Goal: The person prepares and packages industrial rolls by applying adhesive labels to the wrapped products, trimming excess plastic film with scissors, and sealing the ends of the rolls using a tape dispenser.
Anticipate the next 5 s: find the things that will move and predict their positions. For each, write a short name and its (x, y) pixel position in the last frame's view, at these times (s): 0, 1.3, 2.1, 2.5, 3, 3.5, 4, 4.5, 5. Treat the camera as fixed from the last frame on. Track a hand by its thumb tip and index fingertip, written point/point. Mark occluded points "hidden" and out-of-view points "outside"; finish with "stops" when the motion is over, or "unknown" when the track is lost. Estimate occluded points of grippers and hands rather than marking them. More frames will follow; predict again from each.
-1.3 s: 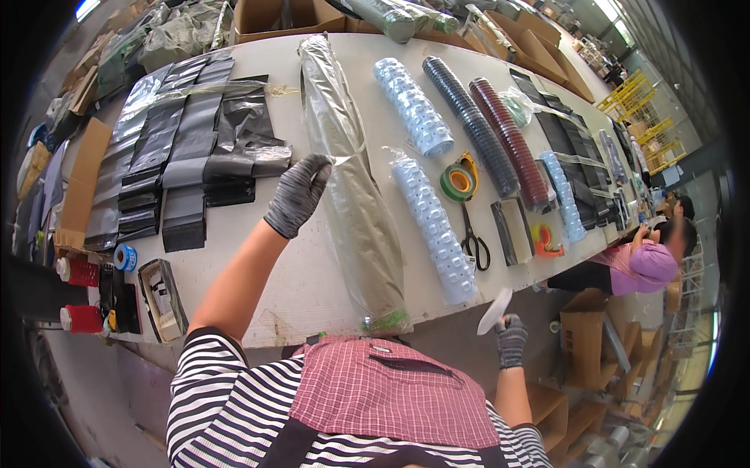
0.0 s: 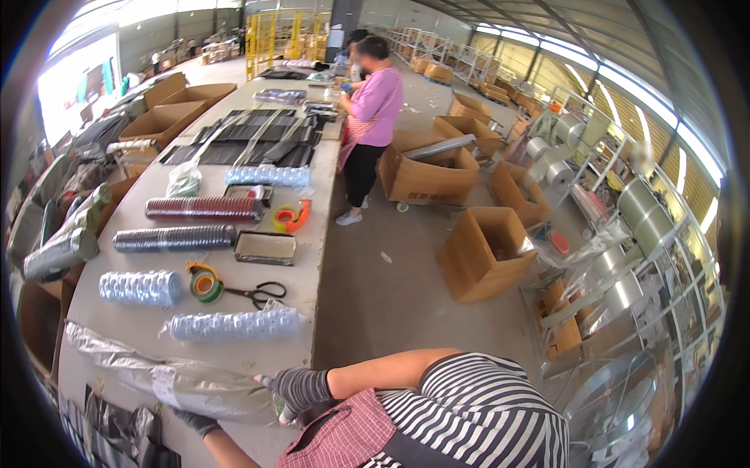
long roll wrapped in grey-green plastic: (170, 379) (325, 216) (428, 124) (470, 119) (492, 90) hidden hidden hidden hidden
light blue textured roll in clear film: (232, 324) (232, 324) (232, 324) (232, 324) (232, 324) (232, 324) (232, 324) (227, 339) (209, 353)
white printed label: hidden hidden hidden hidden hidden hidden (280, 313) (273, 314) (263, 297)
left hand: (168, 402)/(175, 383) (394, 243)/(386, 235) (447, 174)/(447, 179) (470, 126)/(468, 124) (418, 162)/(419, 162) (387, 254)/(380, 258) (336, 336)/(321, 349) (279, 324)/(253, 357) (263, 384)/(227, 396)
right hand: (293, 420)/(260, 373) (448, 264)/(444, 271) (462, 222)/(461, 227) (468, 175)/(464, 180) (460, 150)/(462, 153) (435, 222)/(437, 221) (357, 239)/(351, 242) (286, 319)/(295, 320) (272, 293)/(275, 290)

